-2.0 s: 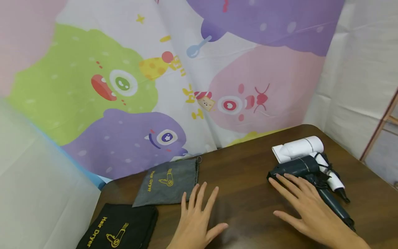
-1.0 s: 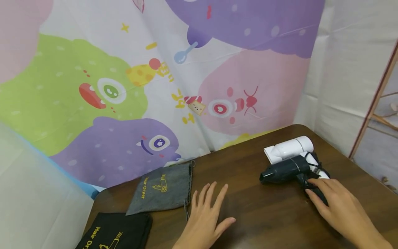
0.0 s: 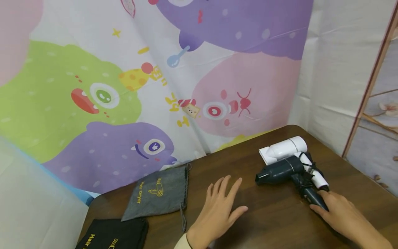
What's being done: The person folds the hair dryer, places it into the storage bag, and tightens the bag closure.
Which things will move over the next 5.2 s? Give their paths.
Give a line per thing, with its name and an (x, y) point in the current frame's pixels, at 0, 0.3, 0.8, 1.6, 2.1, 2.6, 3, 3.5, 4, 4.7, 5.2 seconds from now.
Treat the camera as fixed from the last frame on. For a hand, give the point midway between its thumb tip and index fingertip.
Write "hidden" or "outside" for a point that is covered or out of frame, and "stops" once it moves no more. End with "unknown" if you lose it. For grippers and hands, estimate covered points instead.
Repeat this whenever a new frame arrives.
dark green hair dryer: (292, 175) (291, 177) (291, 179) (284, 188) (278, 195) (277, 196) (271, 188) (270, 184) (268, 181) (251, 193) (242, 201)
left hand: (241, 188) (245, 186) (258, 184) (264, 174) (268, 177) (268, 180) (261, 171) (259, 167) (256, 163) (235, 180) (228, 192)
right hand: (306, 197) (307, 197) (306, 200) (304, 200) (300, 202) (299, 203) (293, 194) (293, 190) (295, 186) (282, 192) (269, 197)

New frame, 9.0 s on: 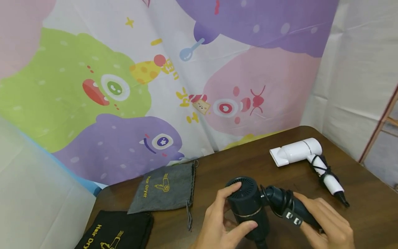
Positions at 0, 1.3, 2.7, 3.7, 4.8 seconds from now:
dark green hair dryer: (261, 203) (260, 205) (254, 210) (249, 209) (255, 211)
left hand: (242, 197) (232, 189) (237, 199) (230, 198) (233, 198)
right hand: (289, 201) (287, 201) (275, 205) (271, 203) (274, 210)

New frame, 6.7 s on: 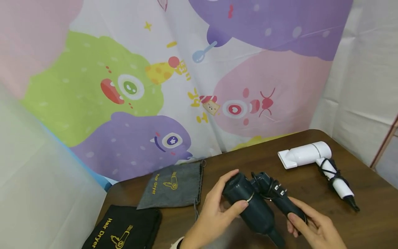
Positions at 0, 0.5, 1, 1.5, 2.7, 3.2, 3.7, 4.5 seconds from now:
dark green hair dryer: (261, 202) (270, 189) (270, 188) (269, 189) (264, 199) (263, 200) (259, 204) (258, 215)
gray drawstring storage bag: (173, 185) (173, 185) (173, 185) (173, 185) (182, 186) (188, 182) (203, 183) (223, 206)
left hand: (237, 182) (225, 185) (212, 182) (199, 185) (192, 181) (197, 172) (213, 180) (224, 195)
right hand: (282, 201) (291, 193) (291, 192) (290, 193) (283, 195) (283, 196) (281, 199) (280, 201)

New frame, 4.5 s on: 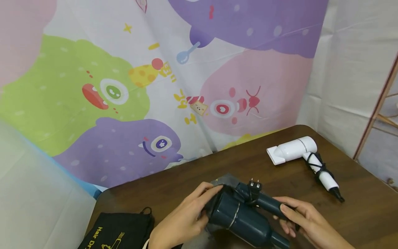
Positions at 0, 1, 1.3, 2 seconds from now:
dark green hair dryer: (248, 213) (248, 228) (246, 219) hidden
gray drawstring storage bag: (211, 207) (207, 197) (205, 200) hidden
left hand: (213, 196) (222, 203) (219, 202) unknown
right hand: (269, 198) (265, 206) (268, 200) unknown

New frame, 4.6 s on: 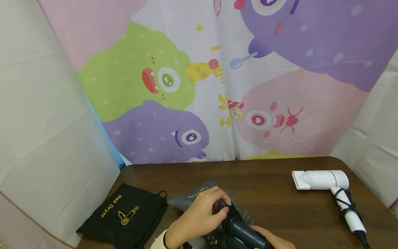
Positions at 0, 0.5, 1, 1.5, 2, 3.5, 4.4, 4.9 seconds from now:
dark green hair dryer: (240, 232) (240, 234) (238, 233) (233, 237) (233, 236) (236, 225) (235, 215) (236, 214)
gray drawstring storage bag: (205, 203) (201, 210) (196, 202) (204, 196) (218, 194) (226, 192) (223, 191) (216, 189)
right hand: (248, 230) (253, 222) (253, 219) (243, 243) (241, 246) (240, 225) (237, 218) (238, 215)

